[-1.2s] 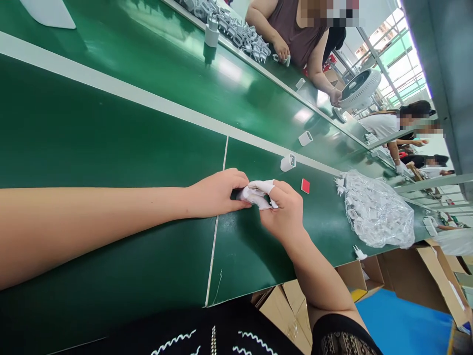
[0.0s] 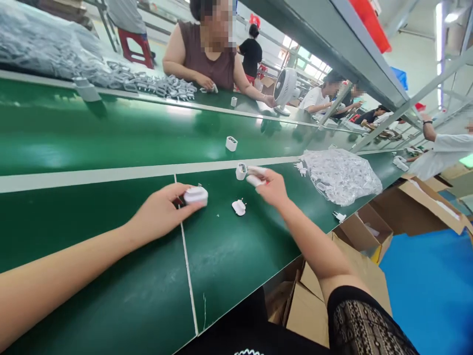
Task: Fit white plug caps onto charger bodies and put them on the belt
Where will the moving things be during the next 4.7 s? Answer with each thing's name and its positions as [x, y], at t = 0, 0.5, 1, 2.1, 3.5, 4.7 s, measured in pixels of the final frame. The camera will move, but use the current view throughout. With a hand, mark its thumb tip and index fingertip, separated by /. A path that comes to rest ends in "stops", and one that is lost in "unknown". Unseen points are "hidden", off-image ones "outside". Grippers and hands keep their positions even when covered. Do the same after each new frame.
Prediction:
white charger body: [195, 198] [125, 139] [106, 139] [106, 139] hidden hidden
white charger body: [231, 144] [231, 144] hidden [211, 205] [195, 210] [199, 178]
white plug cap: [196, 191] [117, 129] [95, 129] [95, 129] hidden hidden
white plug cap: hidden [298, 168] [294, 172] [237, 179] [191, 205] [196, 171]
left hand: [205, 201]/[199, 194] [148, 133]/[119, 155] unknown
right hand: [251, 180]/[249, 170] [294, 174]/[293, 170] [290, 176]/[290, 169] [236, 177]/[232, 175] [214, 202]/[201, 200] [266, 176]/[265, 166]

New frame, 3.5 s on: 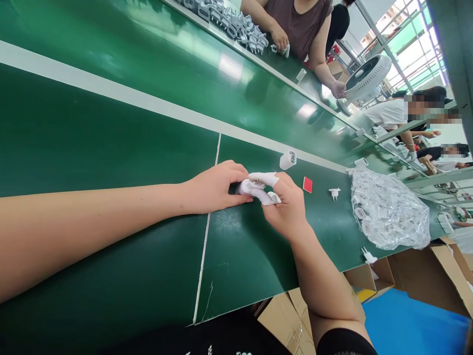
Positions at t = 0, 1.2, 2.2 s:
white charger body: [238, 188] [256, 153] [196, 77]
white charger body: [287, 160] [287, 160] [273, 159]
white plug cap: [248, 186] [258, 143] [192, 60]
left hand: [256, 199]/[252, 194] [258, 160]/[242, 148] [274, 166]/[276, 156]
right hand: [259, 187]/[247, 179] [315, 179]/[318, 168] [320, 173]/[313, 171]

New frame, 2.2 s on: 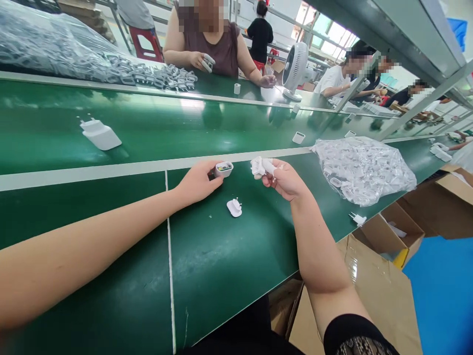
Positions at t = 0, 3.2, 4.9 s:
right hand: [257, 165]/[255, 166] [326, 174]/[331, 171] [340, 159]/[346, 159]

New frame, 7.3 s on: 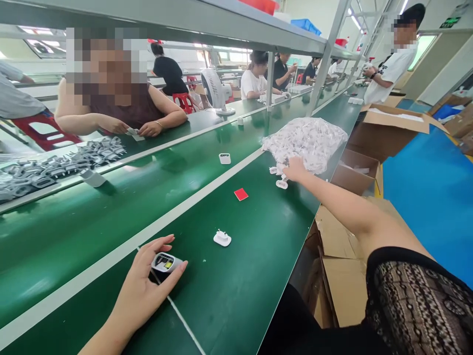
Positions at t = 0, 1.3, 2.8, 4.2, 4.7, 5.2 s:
white charger body: [164, 266] [160, 270] [88, 328] stops
white charger body: [225, 158] [225, 158] [177, 184] [169, 268] [166, 279] [163, 284]
white plug cap: hidden hidden [243, 168] [167, 261] [138, 295] [143, 297]
left hand: [184, 260]/[175, 238] [171, 263]/[174, 244] [190, 183]/[183, 188] [185, 266]/[181, 240] [190, 267]/[192, 263] [189, 269]/[191, 267]
right hand: [283, 169]/[285, 165] [250, 151]/[246, 149] [240, 169]/[243, 166] [190, 246]/[188, 234] [181, 259]/[168, 264] [178, 260]/[173, 264]

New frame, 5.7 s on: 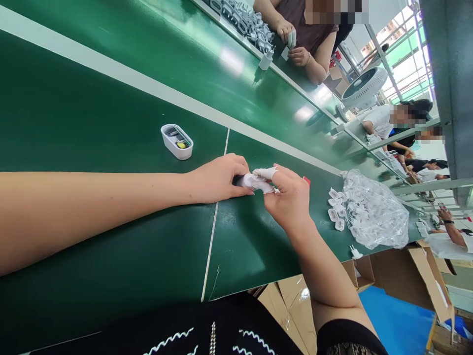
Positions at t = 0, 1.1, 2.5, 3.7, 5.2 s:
white charger body: [177, 141] [177, 141] [251, 181] [247, 190] [241, 182]
white charger body: [241, 181] hidden [159, 31] [159, 31] hidden
white plug cap: [250, 180] hidden [153, 9] hidden hidden
white plug cap: hidden [331, 200] [266, 177] [259, 188] [250, 186]
right hand: [268, 181]/[255, 178] [333, 205]/[336, 198] [274, 172]/[275, 163] [264, 187]/[268, 175] [261, 179]/[253, 175]

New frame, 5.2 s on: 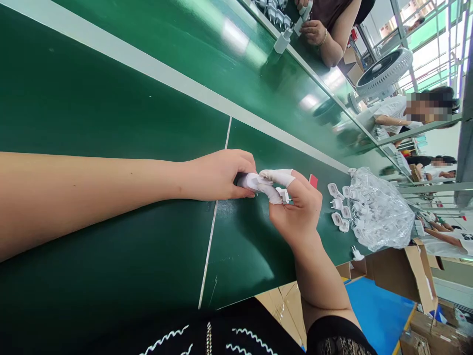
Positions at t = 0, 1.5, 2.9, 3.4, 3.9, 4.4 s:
white charger body: [243, 180] [244, 180] outside outside outside hidden
white plug cap: [252, 180] [252, 178] outside outside hidden hidden
white plug cap: [280, 197] [280, 197] [280, 197] [280, 208] [276, 200] [277, 205]
right hand: [268, 181]/[259, 177] [273, 181]/[260, 184] [325, 211]/[333, 206] [330, 216]/[337, 210] [324, 208]/[332, 203] [312, 185]/[306, 181]

